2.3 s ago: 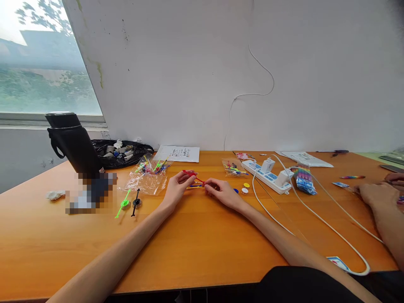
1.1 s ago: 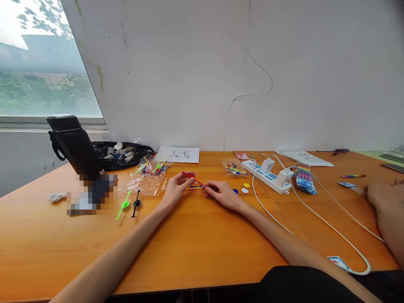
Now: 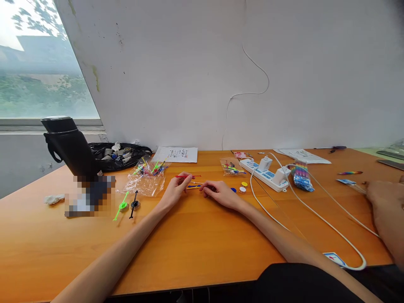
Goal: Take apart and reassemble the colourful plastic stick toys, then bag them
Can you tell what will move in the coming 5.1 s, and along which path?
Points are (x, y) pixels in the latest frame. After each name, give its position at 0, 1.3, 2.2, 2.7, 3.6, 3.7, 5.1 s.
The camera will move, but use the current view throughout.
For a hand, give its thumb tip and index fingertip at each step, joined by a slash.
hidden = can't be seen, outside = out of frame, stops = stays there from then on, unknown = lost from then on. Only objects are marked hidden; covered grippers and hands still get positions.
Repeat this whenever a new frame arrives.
red plastic stick toy: (188, 177) (113, 201) (117, 202) stops
blue plastic disc: (234, 189) (234, 189) (234, 189) (224, 189) (205, 189) (199, 193) (185, 180)
left hand: (192, 176)/(195, 179) (121, 196)/(116, 203) (114, 186)/(114, 189) (193, 186)/(184, 193) (194, 190)/(193, 195) (198, 195)/(199, 196) (186, 177)/(182, 179)
right hand: (204, 188)/(200, 191) (205, 190)/(202, 192) (206, 190)/(202, 193) (226, 191)/(225, 185) (206, 192)/(204, 188) (198, 198)/(197, 192) (210, 185)/(211, 185)

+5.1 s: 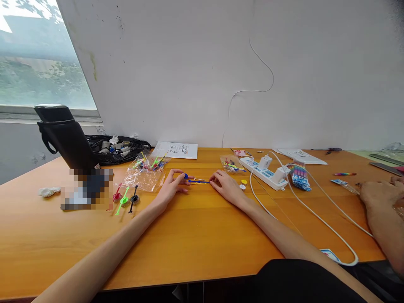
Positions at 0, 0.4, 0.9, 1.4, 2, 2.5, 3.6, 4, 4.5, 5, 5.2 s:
blue plastic stick: (199, 181) (199, 181) (198, 181) (200, 171) (195, 172) (191, 179) (193, 181) (193, 182) (191, 179) (189, 177) (189, 176)
blue plastic disc: (186, 177) (178, 194) (176, 197) (193, 187) (187, 177) (190, 178) (193, 181) (193, 182) (191, 179) (189, 177) (188, 176)
left hand: (188, 173)/(183, 175) (186, 173)/(184, 173) (185, 203)/(185, 193) (195, 190)/(194, 185) (191, 182)/(189, 175) (193, 184)/(193, 174) (196, 186)/(195, 175) (197, 187)/(197, 179) (195, 183)/(194, 177) (193, 181)/(192, 175) (192, 180)/(192, 174)
right hand: (211, 182)/(211, 182) (211, 182)/(211, 183) (210, 183)/(211, 183) (209, 176)/(212, 179) (205, 183)/(207, 182) (203, 186)/(203, 184) (205, 186)/(204, 187) (204, 191)/(201, 188) stops

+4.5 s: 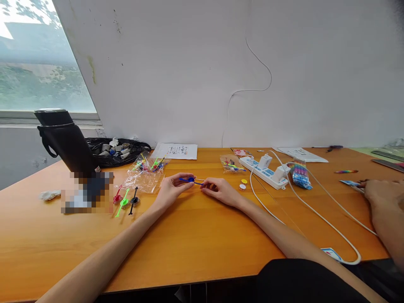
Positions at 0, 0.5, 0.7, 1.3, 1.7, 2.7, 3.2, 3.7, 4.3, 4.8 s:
blue plastic stick: (191, 180) (188, 178) (188, 177) (186, 176) (183, 173) (109, 195) (108, 200) stops
blue plastic disc: (191, 180) (188, 178) (188, 177) (186, 176) (183, 173) (110, 195) (109, 200) stops
left hand: (194, 184)/(193, 177) (192, 181)/(191, 176) (191, 181)/(191, 175) (189, 179)/(189, 171) (186, 176)/(187, 169) (115, 196)/(111, 191) (117, 197)/(111, 196) (150, 189)/(147, 188) (193, 183)/(186, 193) (192, 183)/(188, 192)
right hand: (203, 190)/(201, 189) (204, 189)/(201, 189) (204, 189)/(201, 189) (204, 189)/(200, 189) (204, 189)/(201, 190) (208, 188)/(204, 189) (209, 188)/(204, 189) (210, 188)/(205, 189) (233, 169)/(231, 169) (239, 174)/(239, 176)

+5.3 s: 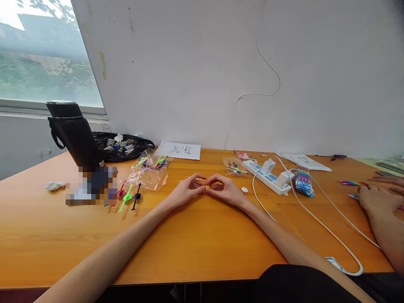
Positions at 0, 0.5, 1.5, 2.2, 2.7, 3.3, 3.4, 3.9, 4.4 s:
yellow plastic disc: (207, 183) (194, 175) (195, 175) (191, 172) (203, 180) (205, 182) stops
left hand: (207, 188)/(207, 183) (197, 174)/(196, 173) (199, 175)/(196, 174) (193, 172)/(192, 170) (205, 182)/(205, 178) (209, 185)/(210, 181) (208, 185)/(209, 178) (208, 185)/(208, 180) (209, 186)/(211, 182)
right hand: (207, 190)/(207, 186) (212, 187)/(208, 186) (208, 189)/(205, 188) (212, 181)/(212, 182) (211, 181)/(209, 178) (209, 182)/(209, 182) (209, 183)/(209, 181) (208, 186)/(203, 183) (207, 188)/(206, 189)

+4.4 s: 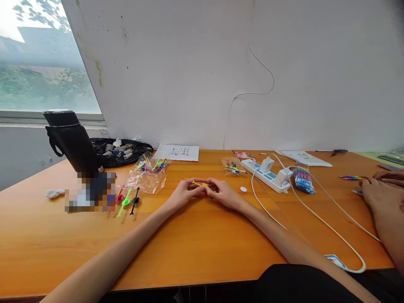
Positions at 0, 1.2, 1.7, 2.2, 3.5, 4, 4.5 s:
yellow plastic stick: (201, 184) (203, 182) (203, 186) (172, 174) (121, 183) stops
yellow plastic disc: (203, 185) (204, 182) (203, 186) (171, 175) (121, 182) stops
left hand: (206, 187)/(208, 182) (204, 184)/(206, 181) (206, 189)/(208, 188) (173, 176)/(176, 173) (179, 175)/(181, 176) (185, 186)/(189, 188) (186, 186)/(190, 189)
right hand: (204, 189)/(204, 190) (211, 177)/(208, 175) (209, 181)/(206, 179) (211, 180)/(207, 179) unknown

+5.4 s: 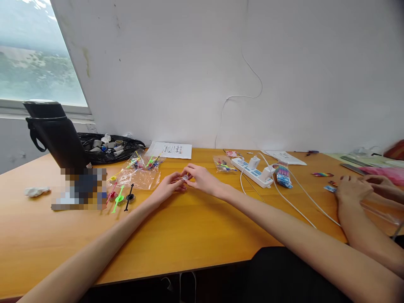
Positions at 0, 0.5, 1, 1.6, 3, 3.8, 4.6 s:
white plastic stick: (190, 178) (190, 178) (195, 166) (187, 170) (185, 177) (184, 176) (166, 173)
white plastic disc: (185, 178) (180, 173) (182, 173) (184, 175) (185, 178) (185, 177) (165, 173)
left hand: (188, 180)/(188, 179) (181, 175)/(180, 175) (180, 174)/(182, 175) (184, 176)/(182, 178) (188, 178)/(189, 179) (188, 177)/(188, 177) (170, 175)/(171, 172)
right hand: (186, 181)/(183, 179) (198, 178)/(197, 179) (198, 172)/(200, 173) (191, 183)/(191, 179) (187, 187)/(189, 188) (188, 184)/(190, 185) (194, 179)/(191, 180)

